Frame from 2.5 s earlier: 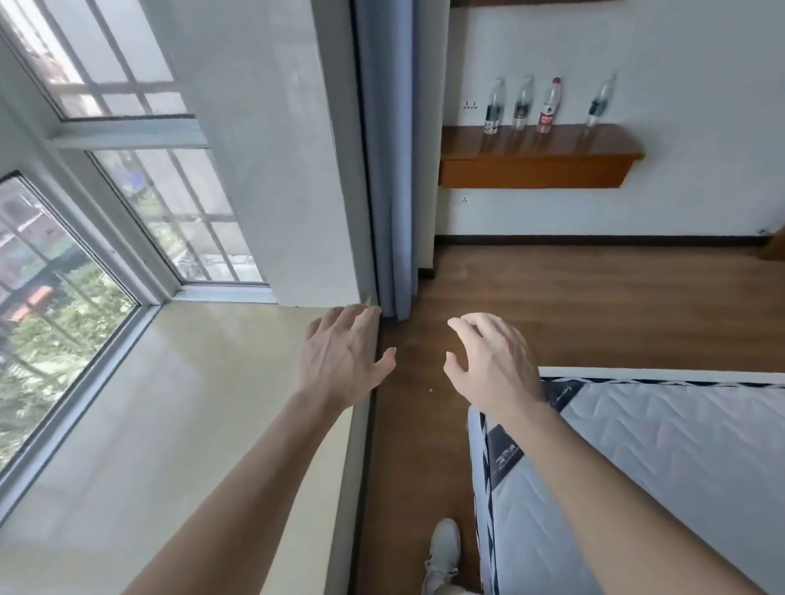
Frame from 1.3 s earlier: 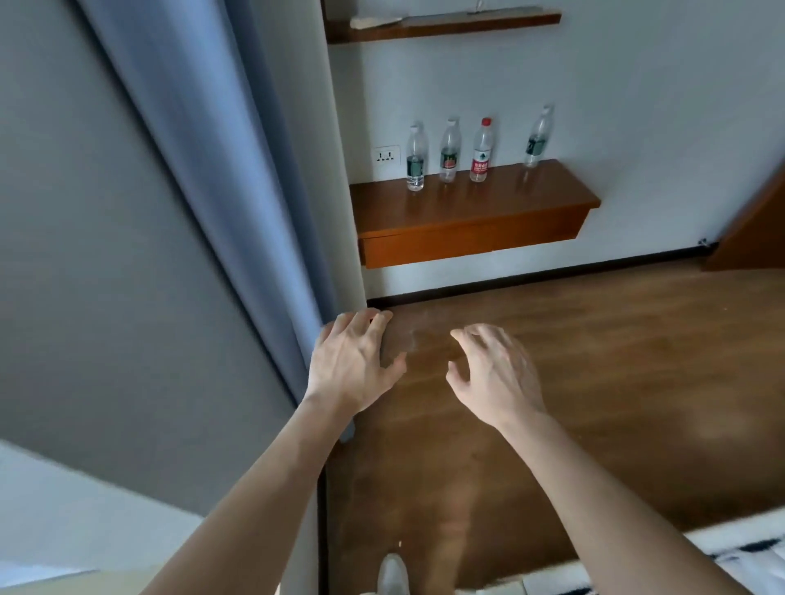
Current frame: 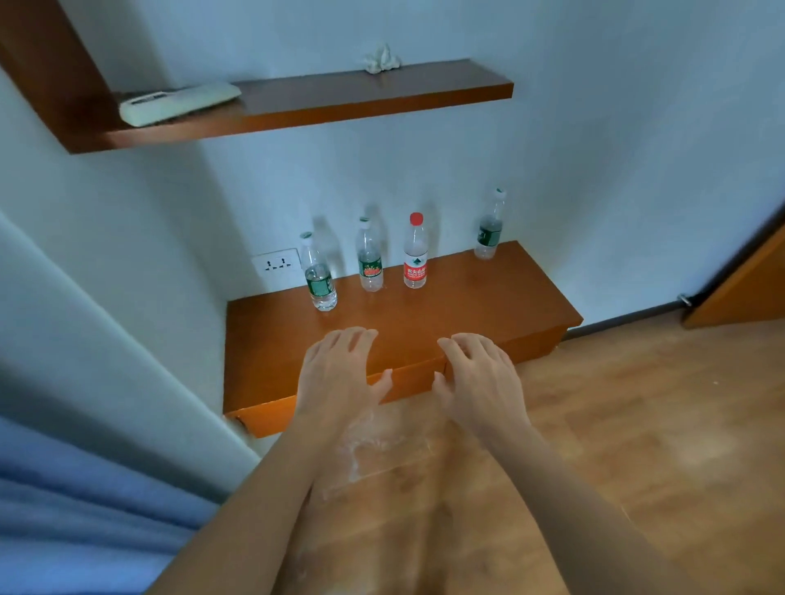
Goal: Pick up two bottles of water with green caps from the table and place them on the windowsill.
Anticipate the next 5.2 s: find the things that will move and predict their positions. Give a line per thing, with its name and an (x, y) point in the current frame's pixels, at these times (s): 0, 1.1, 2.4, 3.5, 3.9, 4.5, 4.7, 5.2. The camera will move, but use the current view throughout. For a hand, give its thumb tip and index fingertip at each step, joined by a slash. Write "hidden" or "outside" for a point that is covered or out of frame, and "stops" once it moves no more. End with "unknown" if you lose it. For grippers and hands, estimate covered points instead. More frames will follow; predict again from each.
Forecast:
clear bottle with green label and white-green cap: (319, 276) (319, 276) (307, 242) (204, 304) (166, 569) hidden hidden hidden
clear bottle with green-orange label and white-green cap: (369, 256) (369, 256) (360, 225) (258, 257) (188, 447) outside hidden hidden
left hand: (392, 367)/(375, 330) (318, 288)/(296, 275) (328, 242)/(307, 236) (234, 290)/(200, 295) (196, 499)/(146, 563) unknown
right hand: (433, 374)/(443, 344) (370, 275)/(380, 258) (342, 236)/(363, 211) (241, 278)/(239, 245) (196, 491)/(159, 460) outside unknown

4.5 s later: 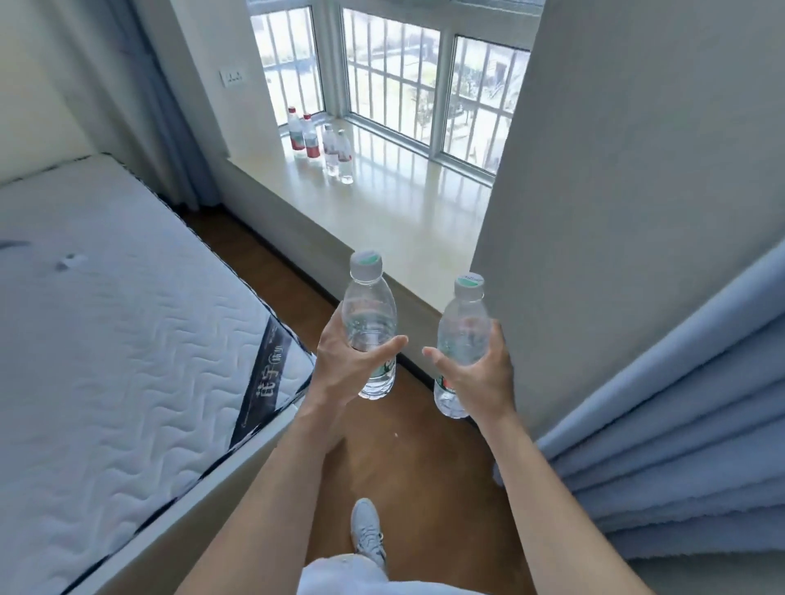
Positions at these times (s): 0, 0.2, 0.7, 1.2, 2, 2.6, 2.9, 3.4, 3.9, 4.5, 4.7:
clear bottle with green label and white-green cap: (370, 325) (330, 272) (301, 216) (290, 157) (225, 114) (173, 85) (174, 77) (202, 53) (250, 60) (262, 91) (267, 104)
clear bottle with green-orange label and white-green cap: (461, 346) (408, 276) (365, 216) (343, 143) (272, 101) (209, 73) (206, 65) (226, 44) (259, 51) (264, 79) (271, 92)
left hand: (406, 342)/(378, 310) (359, 281)/(336, 258) (326, 219)/(305, 203) (311, 156)/(291, 147) (244, 115)/(227, 106) (191, 89)/(173, 74) (191, 80)/(175, 68) (215, 54)/(205, 46) (256, 61)/(254, 56) (263, 94)/(266, 89) (268, 109)/(271, 100)
right hand: (423, 353)/(461, 332) (379, 288)/(413, 268) (344, 232)/(369, 219) (328, 162)/(344, 152) (262, 118)/(275, 111) (204, 92)/(218, 87) (202, 83)/(216, 80) (225, 66)/(236, 62) (259, 74)/(273, 73) (266, 102)/(279, 104) (272, 114)/(286, 117)

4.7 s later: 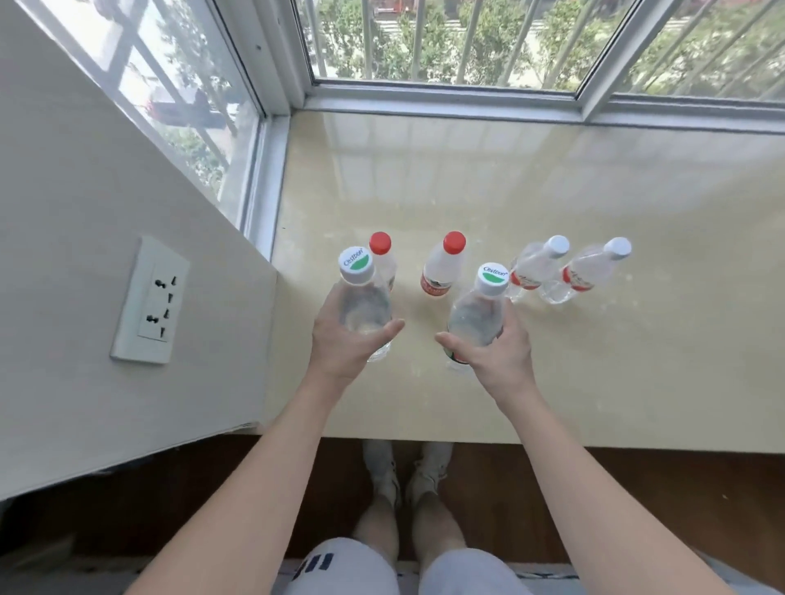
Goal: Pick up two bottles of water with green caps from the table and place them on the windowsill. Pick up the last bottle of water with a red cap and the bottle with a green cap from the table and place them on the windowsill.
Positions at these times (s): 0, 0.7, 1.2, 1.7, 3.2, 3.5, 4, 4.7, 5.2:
clear bottle with green label and white-green cap: (365, 305) (379, 326) (374, 329) (379, 335) (379, 335) (379, 335) hidden hidden hidden
clear bottle with green-orange label and white-green cap: (476, 317) (445, 326) (445, 330) (446, 333) (446, 333) (446, 333) hidden hidden hidden
left hand: (401, 325)/(378, 290) (407, 341)/(382, 314) (395, 354)/(375, 333) (384, 369)/(367, 333) (608, 118)/outside outside outside outside outside
right hand: (435, 336)/(471, 309) (419, 344)/(446, 314) (423, 352)/(446, 326) (432, 368)/(450, 330) (732, 137)/(783, 49) outside outside outside outside

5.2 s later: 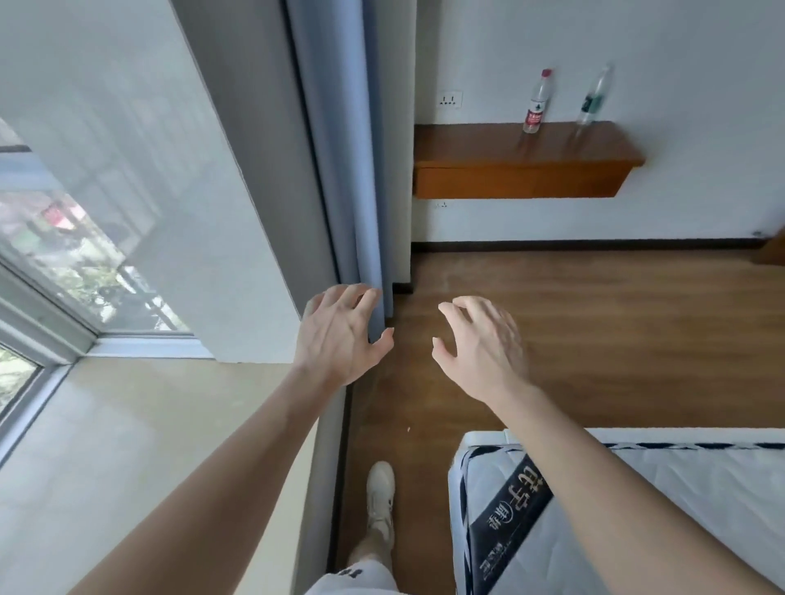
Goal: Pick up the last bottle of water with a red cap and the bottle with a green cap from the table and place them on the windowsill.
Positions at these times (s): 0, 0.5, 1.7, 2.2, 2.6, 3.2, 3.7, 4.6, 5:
clear bottle with red cap and red label: (537, 103) (537, 103) (537, 103) (537, 103) (537, 103) (537, 103) (537, 104) (560, 63) (557, 52)
clear bottle with dark green label and white-green cap: (594, 97) (594, 97) (594, 97) (594, 97) (594, 97) (594, 97) (594, 96) (606, 58) (593, 62)
left hand: (388, 332)/(373, 295) (414, 205)/(408, 187) (562, 110)/(557, 99) (581, 92)/(576, 83) (587, 88)/(581, 82) (550, 110)/(535, 105) (552, 107)/(530, 100) (574, 64)/(560, 59) (572, 49)/(553, 48)
right hand: (444, 345)/(451, 318) (445, 216)/(458, 199) (590, 120)/(601, 111) (602, 102)/(611, 95) (604, 90)/(611, 84) (600, 110)/(605, 105) (582, 100)/(597, 94) (592, 64)/(605, 54) (580, 69)/(591, 58)

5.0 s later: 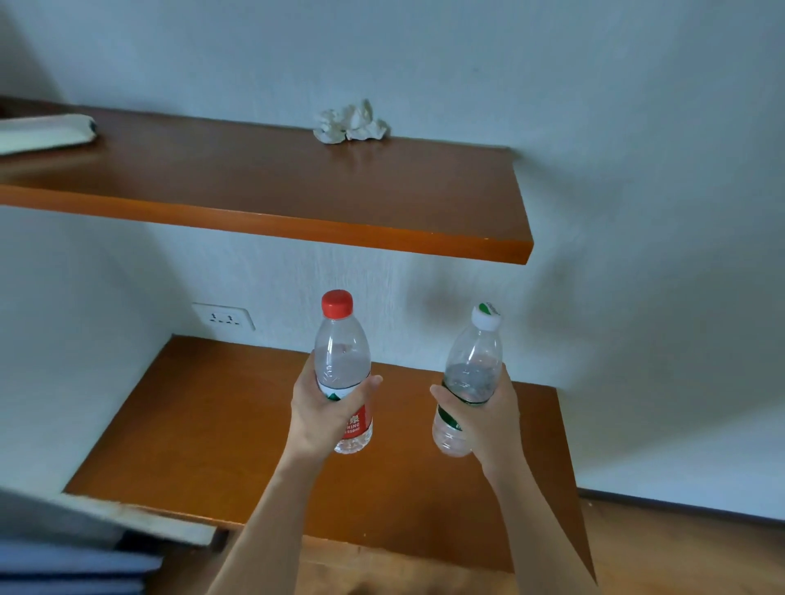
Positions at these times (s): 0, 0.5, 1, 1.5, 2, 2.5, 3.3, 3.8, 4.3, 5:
clear bottle with red cap and red label: (345, 372) (171, 474) outside hidden hidden hidden hidden hidden hidden hidden
clear bottle with dark green label and white-green cap: (469, 379) (306, 411) outside hidden hidden hidden hidden hidden hidden hidden
left hand: (382, 380)/(346, 347) (224, 463)/(169, 440) outside unknown
right hand: (432, 391)/(468, 362) (270, 449)/(294, 384) outside unknown

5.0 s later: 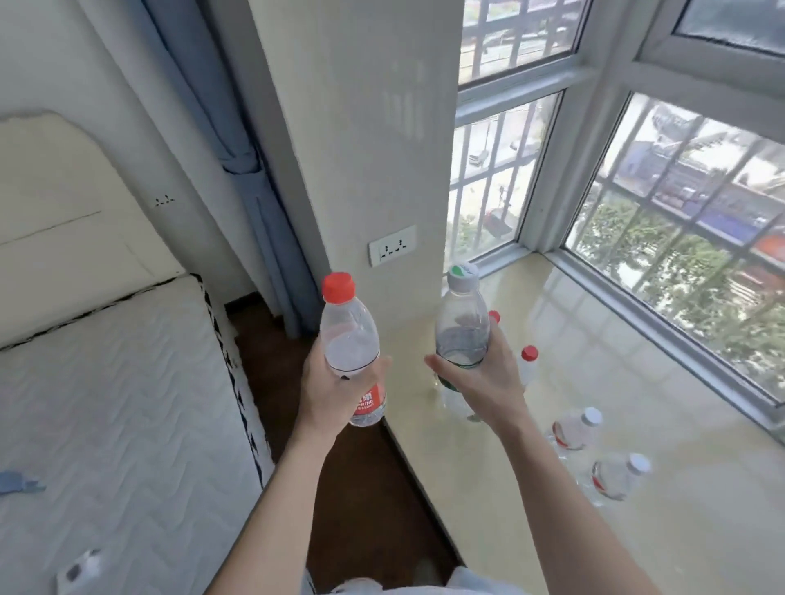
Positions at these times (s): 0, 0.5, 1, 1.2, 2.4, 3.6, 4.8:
clear bottle with red cap and red label: (352, 350) (511, 323) (549, 403) (538, 424) (526, 452) (534, 453) (532, 456)
clear bottle with dark green label and white-green cap: (462, 335) (622, 371) (633, 487) (615, 509) (583, 520) (592, 519) (592, 530)
left hand: (389, 365)/(358, 328) (535, 354)/(527, 317) (566, 431)/(566, 387) (546, 454)/(551, 419) (512, 479)/(523, 452) (519, 487)/(525, 452) (510, 482)/(520, 458)
right hand: (429, 360)/(458, 335) (568, 376)/(619, 367) (582, 470)/(633, 482) (565, 492)/(612, 510) (541, 511)/(575, 514) (540, 518)/(569, 515) (540, 524)/(567, 523)

